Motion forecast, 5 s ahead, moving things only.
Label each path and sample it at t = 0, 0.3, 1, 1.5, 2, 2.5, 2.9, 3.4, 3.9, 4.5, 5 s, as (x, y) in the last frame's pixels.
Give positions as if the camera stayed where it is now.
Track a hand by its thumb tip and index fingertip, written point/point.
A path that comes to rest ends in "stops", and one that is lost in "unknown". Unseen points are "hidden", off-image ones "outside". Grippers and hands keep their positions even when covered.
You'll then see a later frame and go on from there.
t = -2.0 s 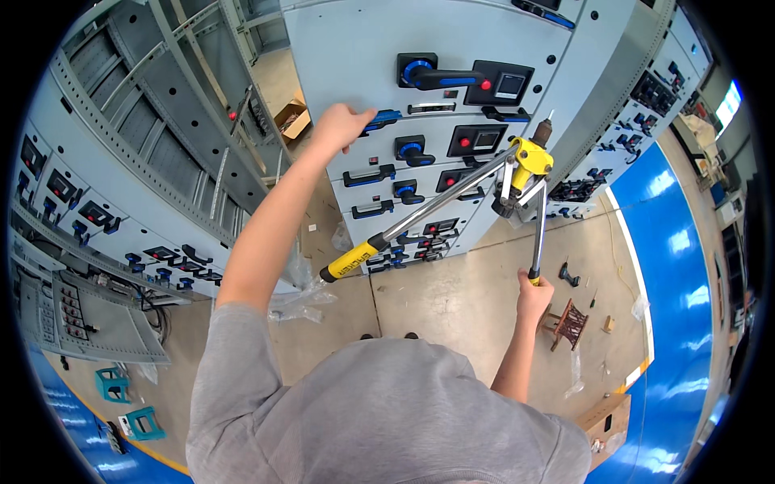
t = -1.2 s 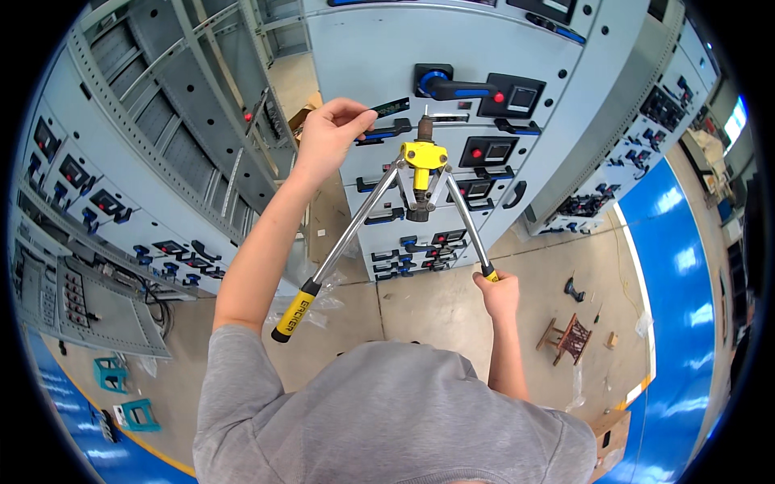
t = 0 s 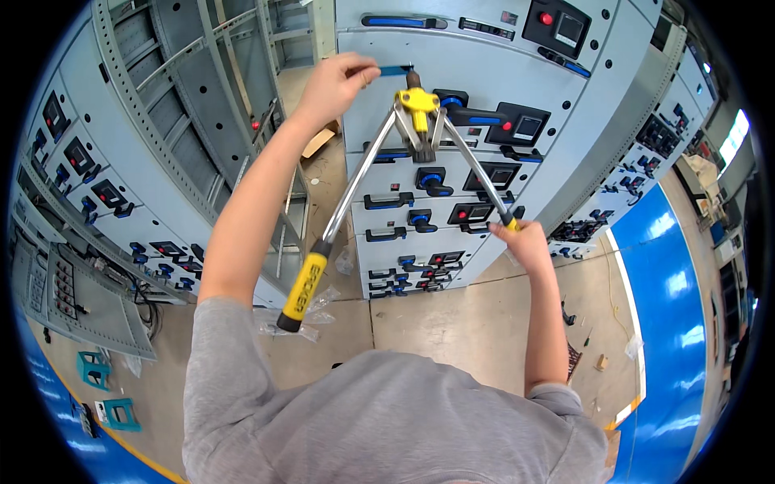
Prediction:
yellow long-handled rivet gun: (419, 117) (417, 94) (424, 78) (410, 44) (409, 37) (401, 36) (401, 40) (404, 46) (400, 43) (367, 55) (401, 73)
small blue nameplate: (392, 70) (390, 54) (406, 46) (406, 46) (406, 46) (406, 46) (406, 46) (406, 46) (406, 46) (406, 46) hidden
left hand: (375, 75)/(373, 72) (378, 55)/(376, 51) (358, 115)/(343, 70) (161, 194)/(222, 186) (139, 105)/(167, 106) (160, 205)/(235, 178) (275, 281)/(366, 192) (136, 140)/(190, 136) (313, 216)/(377, 176) (417, 399)/(395, 349) (275, 243)/(271, 234)
right hand: (491, 228)/(507, 245) (493, 200)/(511, 218) (531, 185)/(544, 194) (641, 118)/(618, 112) (646, 103)/(632, 83) (655, 186)/(621, 184) (645, 201)/(606, 200) (649, 140)/(631, 142) (640, 211)/(604, 204) (409, 315)/(404, 241) (477, 229)/(481, 204)

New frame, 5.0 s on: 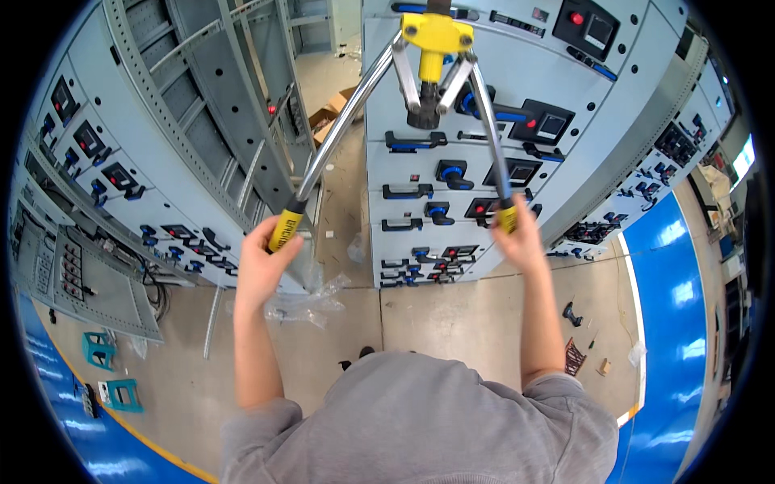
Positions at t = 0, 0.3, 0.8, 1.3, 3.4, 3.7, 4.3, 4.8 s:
yellow long-handled rivet gun: (430, 63) (444, 149) (350, 228) (284, 309) (354, 281) (424, 276) (430, 277) (409, 221)
small silver blind rivet: hidden hidden hidden hidden (428, 297) (462, 225) (472, 223) (451, 190)
left hand: (293, 232)/(288, 222) (285, 234)/(274, 231) (358, 320)/(355, 335) (322, 380)/(324, 391) (336, 352)/(333, 362) (367, 339)/(358, 347) (367, 338)/(359, 343) (372, 312)/(366, 321)
right hand: (498, 226)/(503, 201) (561, 205)/(562, 197) (420, 327)/(411, 323) (397, 388)/(396, 389) (427, 297)/(425, 299) (471, 223)/(460, 218) (477, 227)/(467, 221) (420, 285)/(415, 271)

